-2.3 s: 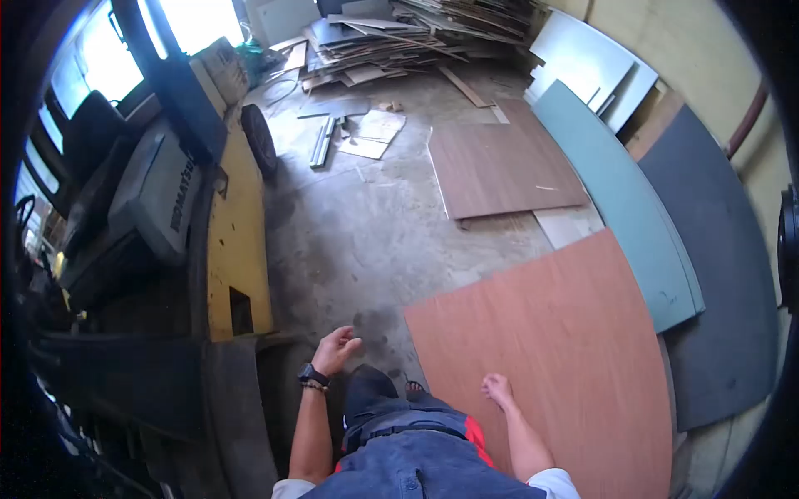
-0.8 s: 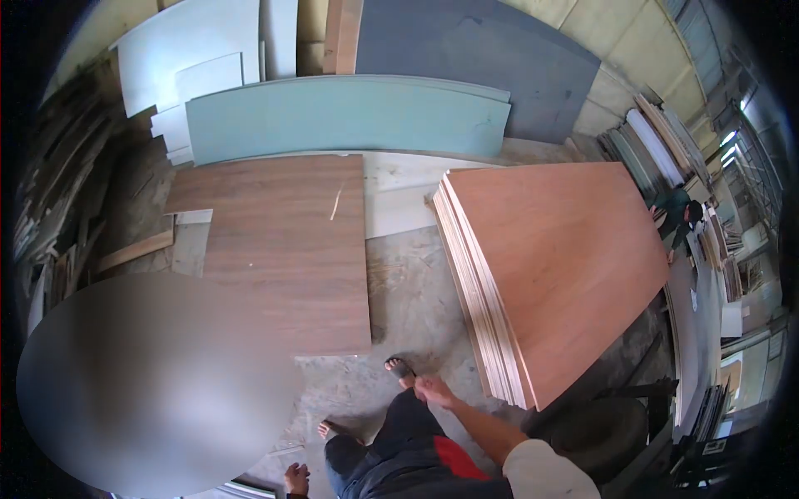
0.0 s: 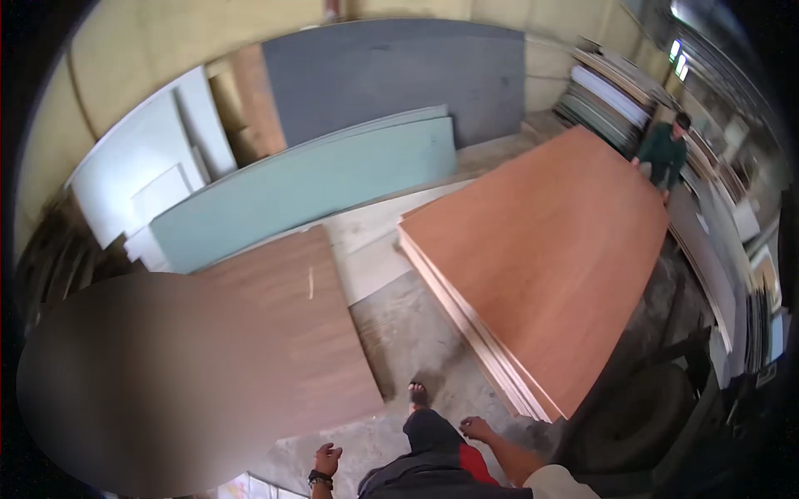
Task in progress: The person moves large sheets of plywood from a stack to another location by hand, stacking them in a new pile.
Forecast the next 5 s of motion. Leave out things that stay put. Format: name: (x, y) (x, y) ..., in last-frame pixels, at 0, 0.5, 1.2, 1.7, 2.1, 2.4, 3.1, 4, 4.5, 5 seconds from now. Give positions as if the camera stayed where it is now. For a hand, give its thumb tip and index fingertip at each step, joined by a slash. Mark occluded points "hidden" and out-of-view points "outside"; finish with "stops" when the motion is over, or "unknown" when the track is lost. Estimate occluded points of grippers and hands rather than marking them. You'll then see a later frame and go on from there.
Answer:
left hand: (339, 451)/(332, 446) (336, 396)/(332, 397) (311, 242)/(305, 246) (293, 177)/(287, 178) (278, 158)/(273, 160) (265, 168)/(262, 167) (257, 166)/(255, 158) (259, 177)/(259, 176) (258, 203)/(264, 198) (264, 210)/(268, 203)
right hand: (460, 428)/(462, 426) (489, 364)/(488, 365) (432, 255)/(431, 257) (357, 166)/(360, 168) (315, 145)/(315, 144) (294, 148)/(289, 142) (295, 141)/(293, 136) (320, 143)/(326, 149) (327, 165)/(336, 169) (330, 175)/(342, 182)

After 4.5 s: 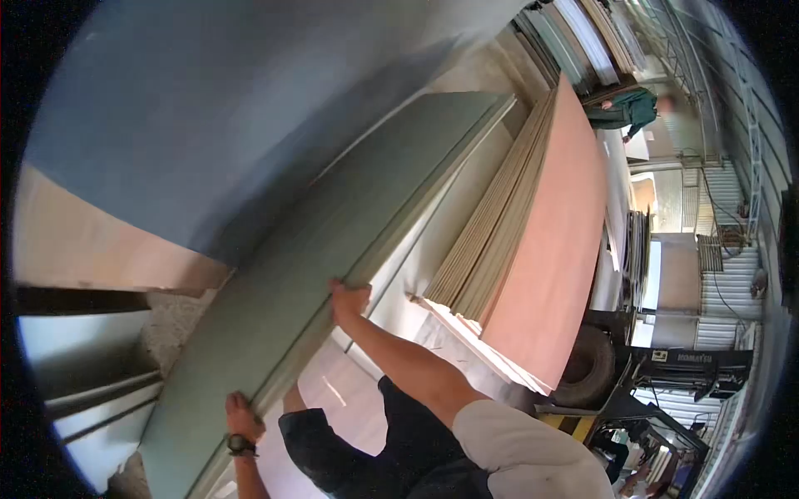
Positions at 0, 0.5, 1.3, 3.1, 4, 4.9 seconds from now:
bundle of long teal boards: (312, 274) (314, 307) (583, 370) stops
large reddish plywood sheet: (562, 231) (562, 231) (562, 231) (562, 231) (562, 231) (579, 279)
left hand: (250, 417)/(241, 395) (281, 428)/(266, 407) (393, 495)/(387, 493) unknown
right hand: (334, 281)/(357, 284) (354, 306)/(379, 310) (491, 417)/(494, 408) unknown

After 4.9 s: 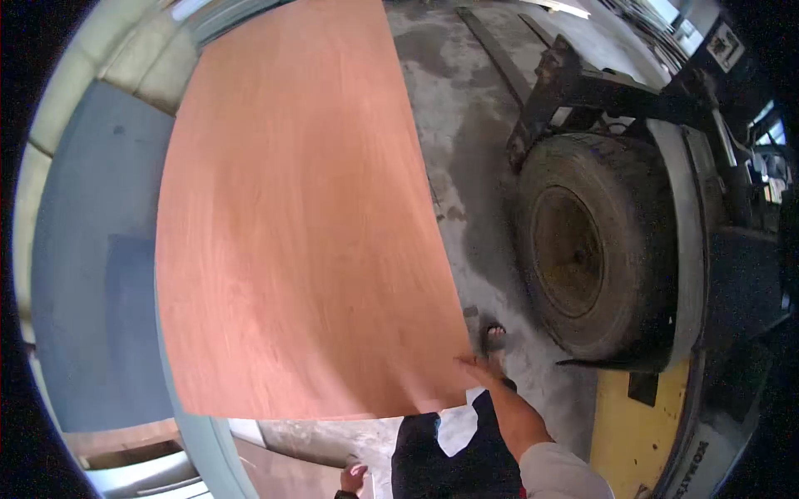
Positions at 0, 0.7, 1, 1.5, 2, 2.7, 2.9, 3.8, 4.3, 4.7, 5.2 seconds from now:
large reddish plywood sheet: (297, 187) (302, 153) (326, 124) (324, 106) (327, 96) (361, 29) (395, 7) outside outside outside outside
left hand: (366, 468)/(362, 463) (385, 433)/(390, 433) (369, 418)/(377, 423) (317, 409)/(332, 410) (295, 406)/(308, 392) (308, 389)/(324, 373) (332, 375)/(349, 358) (440, 263)/(452, 244) (410, 254)/(426, 238) (382, 199)/(403, 186) (372, 140)/(390, 136)
right hand: (460, 363)/(459, 357) (476, 373)/(480, 375) (527, 322)/(528, 327) (570, 300)/(567, 305) (590, 302)/(595, 312) (699, 198)/(693, 228) (717, 168)/(714, 180) (716, 90)/(714, 92) (712, 99)/(710, 105) (702, 91)/(705, 100) (670, 39)/(673, 46)

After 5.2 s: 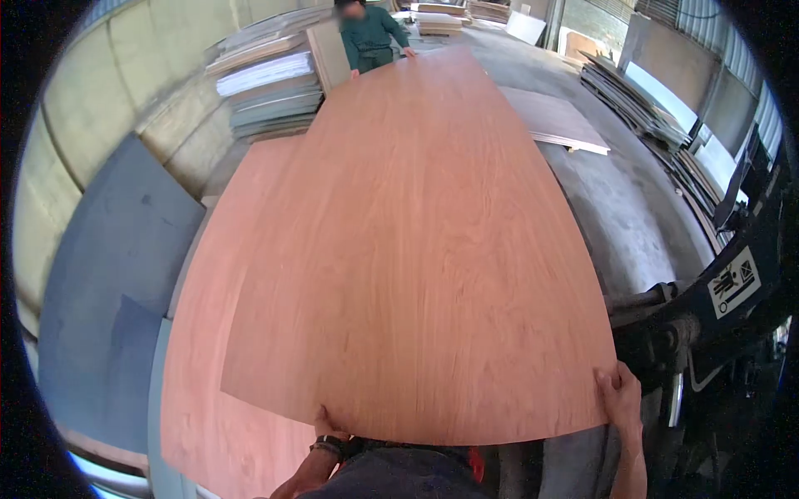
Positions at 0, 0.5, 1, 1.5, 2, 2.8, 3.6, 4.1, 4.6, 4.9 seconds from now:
large reddish plywood sheet: (418, 206) (430, 176) (417, 146) (423, 131) (423, 113) (433, 91) (448, 104) (455, 98) (462, 94) (461, 90)
left hand: (321, 404)/(337, 396) (331, 346)/(349, 340) (340, 279)/(355, 277) (356, 241)/(366, 239) (373, 179)/(385, 181) (395, 144)/(402, 148) (399, 133)/(404, 137) (398, 115)/(401, 120) (400, 110)/(403, 116) (398, 98)/(402, 102)
right hand: (606, 373)/(613, 368) (595, 292)/(604, 296) (562, 221)/(573, 232) (541, 200)/(550, 210) (526, 156)/(533, 170) (517, 139)/(523, 152) (511, 122)/(518, 137) (502, 128)/(504, 139) (491, 124)/(492, 137) (475, 119)/(476, 131)

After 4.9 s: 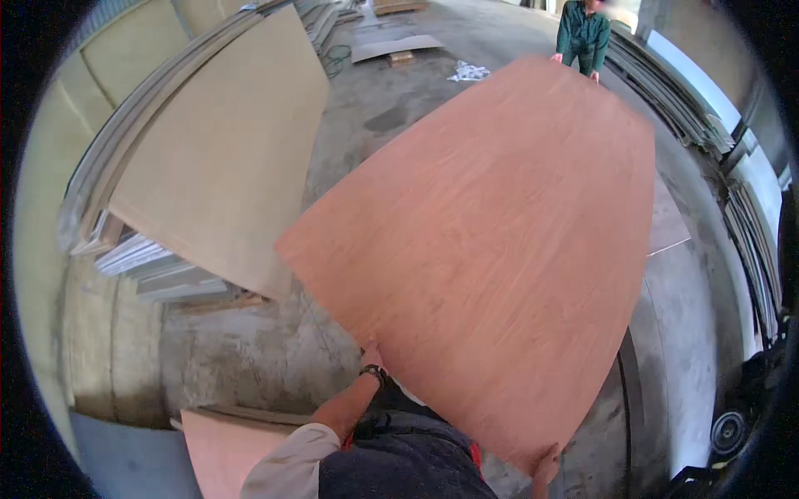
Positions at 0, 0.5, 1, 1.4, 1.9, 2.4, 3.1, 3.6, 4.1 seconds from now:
large reddish plywood sheet: (512, 231) (507, 186) (504, 187) (483, 216) (481, 224) (490, 227) (504, 230) hidden hidden
left hand: (372, 335)/(383, 334) (338, 251)/(351, 255) (349, 218)/(353, 231) (353, 232)/(355, 244) (368, 244)/(374, 253) (382, 233)/(385, 239) (383, 229)/(383, 237) (416, 292)/(407, 296) (509, 350)/(501, 350)
right hand: (556, 446)/(551, 457) (477, 399)/(469, 417) (434, 358)/(425, 376) (420, 341)/(416, 354) (405, 328)/(405, 335) (408, 318)/(408, 324) (407, 315)/(404, 323) (379, 408)/(373, 406) (386, 473)/(383, 468)

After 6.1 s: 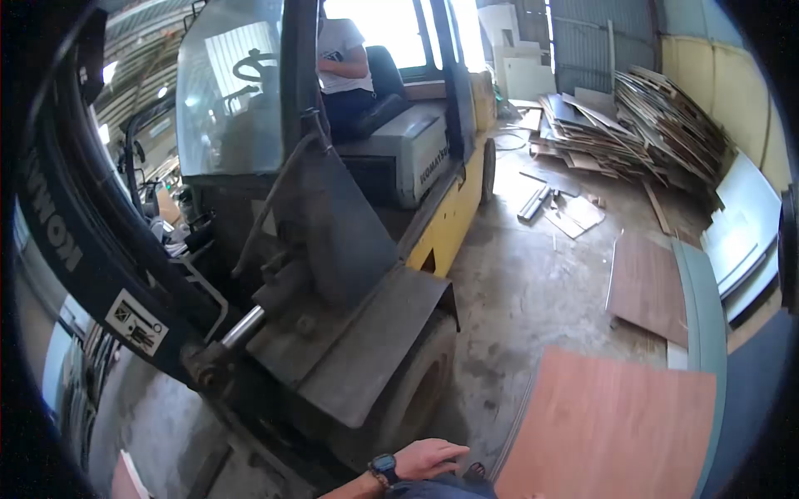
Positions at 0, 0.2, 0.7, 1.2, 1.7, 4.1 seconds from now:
left hand: (456, 468)/(468, 451) (491, 386)/(495, 367) (512, 262)/(507, 252) (519, 237)/(508, 236) (582, 353)/(579, 361) unknown
right hand: (526, 497)/(525, 498) (553, 400)/(551, 401) (537, 320)/(536, 322) (516, 242)/(520, 247) (521, 283)/(520, 288) unknown

